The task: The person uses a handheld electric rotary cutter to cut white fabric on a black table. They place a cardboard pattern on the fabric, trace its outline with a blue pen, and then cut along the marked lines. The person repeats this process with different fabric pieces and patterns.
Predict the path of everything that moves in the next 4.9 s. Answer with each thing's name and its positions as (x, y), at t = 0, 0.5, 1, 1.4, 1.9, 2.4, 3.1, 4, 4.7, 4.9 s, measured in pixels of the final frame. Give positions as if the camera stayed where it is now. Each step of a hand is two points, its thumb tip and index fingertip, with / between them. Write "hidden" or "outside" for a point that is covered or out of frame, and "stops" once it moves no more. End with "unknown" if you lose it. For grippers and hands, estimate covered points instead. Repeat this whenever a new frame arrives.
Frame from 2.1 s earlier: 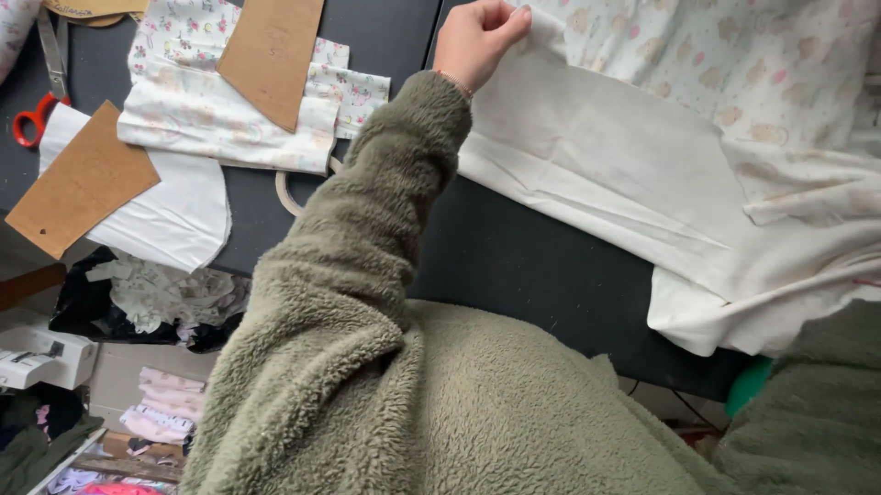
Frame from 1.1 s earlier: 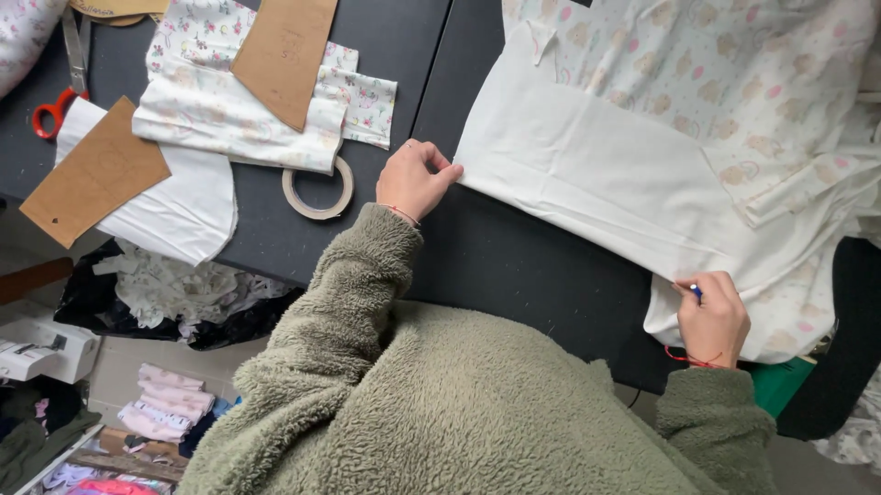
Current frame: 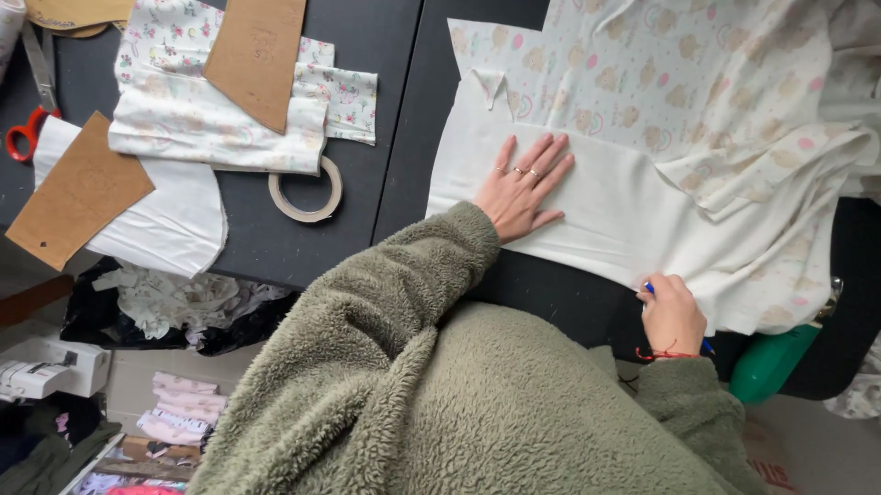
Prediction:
blue pen: (668, 308) (659, 284) (653, 287) (630, 272) (623, 277) (588, 238) (581, 177) (600, 208) (584, 168) (575, 171)
yellow cardboard sleeve pattern: hidden hidden outside outside outside (510, 89) (514, 168) (515, 188) (500, 173) (498, 176)
left hand: (565, 217)/(574, 156) (385, 148)/(370, 99) outside outside outside (451, 167)/(463, 161) (471, 210)/(458, 174) (458, 213)/(455, 218) (425, 180)/(403, 147) (428, 195)/(412, 178)
right hand: (643, 290)/(648, 287) (632, 303)/(647, 288) (618, 273)/(628, 273) (603, 269)/(612, 263) (595, 276)/(607, 267) (621, 168)/(585, 169) (549, 184)/(571, 160) (577, 203)/(581, 196) (549, 177)/(569, 144) (553, 177)/(564, 137)

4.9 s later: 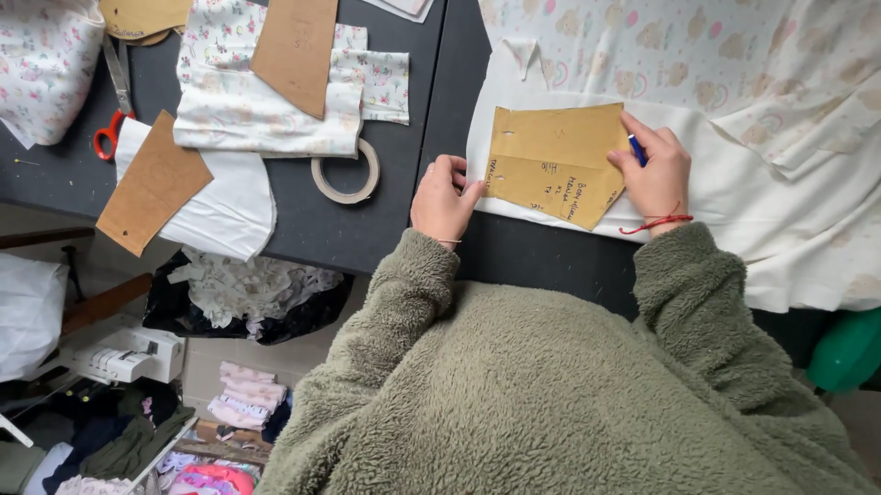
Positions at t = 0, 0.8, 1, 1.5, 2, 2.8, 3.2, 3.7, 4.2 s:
large white fabric with bear print: (709, 117) (696, 126) (691, 124) (683, 120) (687, 113) stops
blue pen: (637, 150) (630, 155) (631, 155) (635, 155) (636, 154) (636, 150) (702, 149) (658, 142) (646, 215)
left hand: (481, 186)/(462, 170) (483, 176)/(475, 167) (487, 180)/(488, 167) (489, 185)/(493, 175) (461, 172)/(465, 153) (536, 188)/(554, 149) (585, 184)/(603, 143) (591, 215)/(624, 125) (583, 212)/(624, 157)
right hand: (612, 157)/(625, 114) (603, 160)/(617, 119) (605, 161)/(617, 119) (611, 162)/(623, 120) (613, 159)/(626, 116) (614, 152)/(627, 114) (687, 128)/(680, 122) (653, 143)/(661, 127) (642, 218)/(647, 207)

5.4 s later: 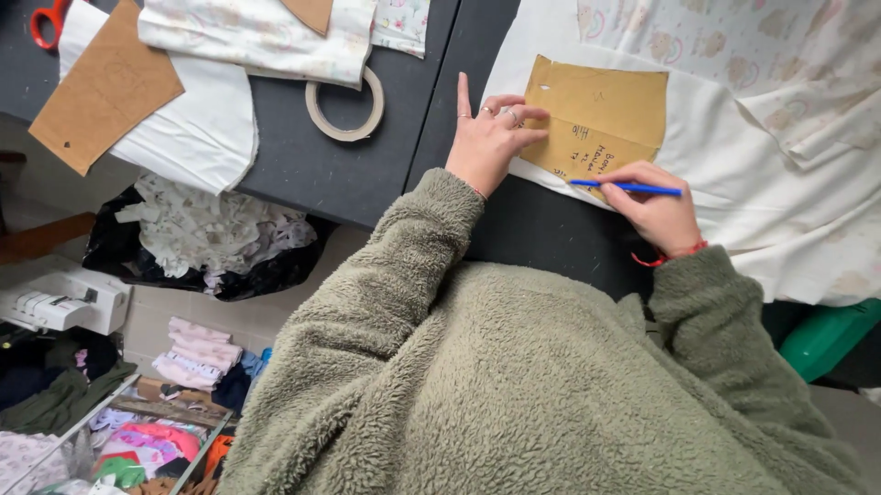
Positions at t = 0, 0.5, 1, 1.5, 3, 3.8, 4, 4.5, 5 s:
blue pen: (626, 187) (566, 84) outside (602, 7) (807, 136) stops
yellow cardboard sleeve pattern: (597, 127) (597, 127) (597, 127) (597, 127) outside outside outside hidden hidden
green electric rotary cutter: (829, 341) (829, 341) (829, 341) (829, 341) (790, 340) (621, 316) (625, 314) (640, 295) (679, 268)
left hand: (514, 135)/(541, 137) (566, 172)/(571, 139) (567, 160)/(573, 126) (570, 156)/(583, 126) outside (601, 235)/(632, 229) (600, 236)/(627, 230) (599, 236)/(619, 232) (605, 235)/(621, 233)
right hand: (606, 189)/(604, 181) (558, 110)/(555, 103) (564, 23)/(561, 21) (593, 51)/(594, 43) (859, 314)/(843, 298) (602, 305)/(632, 306) (609, 298)/(626, 298) (621, 278)/(639, 279) (660, 253)/(673, 252)

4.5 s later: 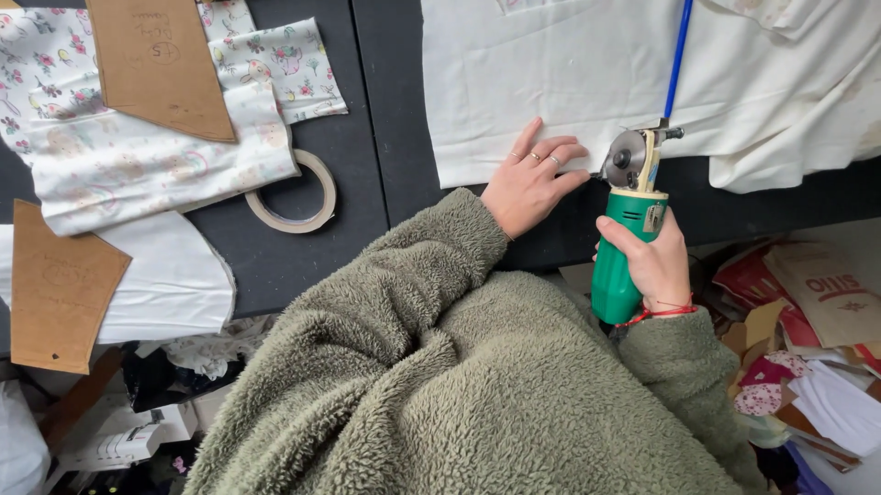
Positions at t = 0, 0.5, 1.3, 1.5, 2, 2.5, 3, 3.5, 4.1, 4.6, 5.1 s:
green electric rotary cutter: (630, 227) (656, 185) (737, 105) (748, 94) (755, 47) outside outside outside outside outside (511, 9)
left hand: (563, 187)/(582, 174) (568, 183)/(584, 174) (589, 168)/(599, 159) (592, 168)/(604, 161) (597, 163)/(607, 157) (596, 155)/(598, 149) (586, 157)/(587, 155) (584, 155)/(583, 154) (580, 154)/(581, 150) (580, 156)/(581, 151) (581, 153)/(584, 143)
right hand: (603, 222)/(622, 212) (632, 180)/(645, 170) (686, 115)/(705, 88) (694, 104)/(713, 72) (691, 63)/(710, 30) outside outside outside outside (605, 9)/outside (560, 17)/outside

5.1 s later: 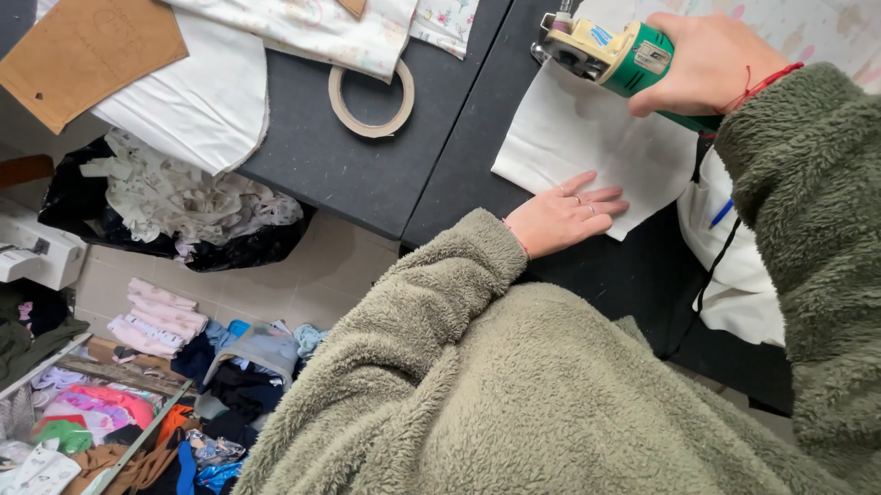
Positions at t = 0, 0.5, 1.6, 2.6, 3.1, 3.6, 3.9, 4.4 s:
green electric rotary cutter: (636, 59) (709, 192) (669, 254) (622, 201) (595, 185) (550, 263) (533, 252) (547, 217)
left hand: (589, 227)/(596, 220) (554, 256)/(589, 239) (567, 244)/(593, 222) (567, 245)/(589, 228) (561, 248)/(584, 233) (507, 177)/(513, 166) (499, 176)/(505, 172) (492, 179)/(501, 178)
right hand: (638, 112)/(646, 41) (693, 235)/(714, 171) (661, 287)/(676, 243) (622, 241)/(635, 189) (589, 228)/(607, 175) (519, 259)/(558, 252) (507, 235)/(542, 245) (524, 195)/(552, 202)

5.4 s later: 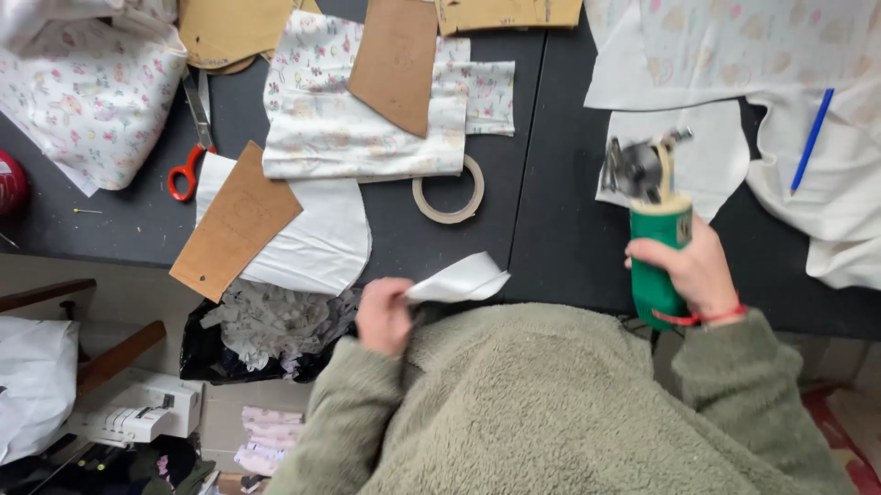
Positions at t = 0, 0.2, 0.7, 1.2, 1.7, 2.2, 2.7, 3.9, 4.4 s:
large white fabric with bear print: (785, 83) (785, 83) (785, 83) (785, 83) (785, 83) (785, 83) (785, 83) (839, 67) (847, 43)
blue pen: (812, 139) (812, 139) (812, 139) (812, 139) (812, 139) (812, 139) (812, 139) outside outside
green electric rotary cutter: (658, 234) (723, 257) (858, 267) outside outside outside hidden outside outside
white sleeve-shaped fabric cutout: (688, 151) (688, 151) (688, 151) (688, 151) (688, 151) (655, 148) (515, 80) outside outside
narrow white fabric scrap: (458, 281) (302, 324) hidden hidden hidden hidden hidden hidden hidden
small white fabric offcut: (615, 69) (615, 69) (605, 53) (620, 79) hidden hidden hidden hidden hidden
left hand: (401, 293)/(407, 288) (289, 332)/(281, 330) (708, 85)/(715, 56) (677, 138)/(663, 133) (321, 293)/(292, 290) (615, 146)/(575, 129) (515, 91)/(497, 80) outside unknown
right hand: (636, 244)/(643, 219) (690, 268)/(701, 246) (778, 258)/(784, 243) (767, 185)/(786, 158) outside outside (795, 157)/(830, 148) outside outside

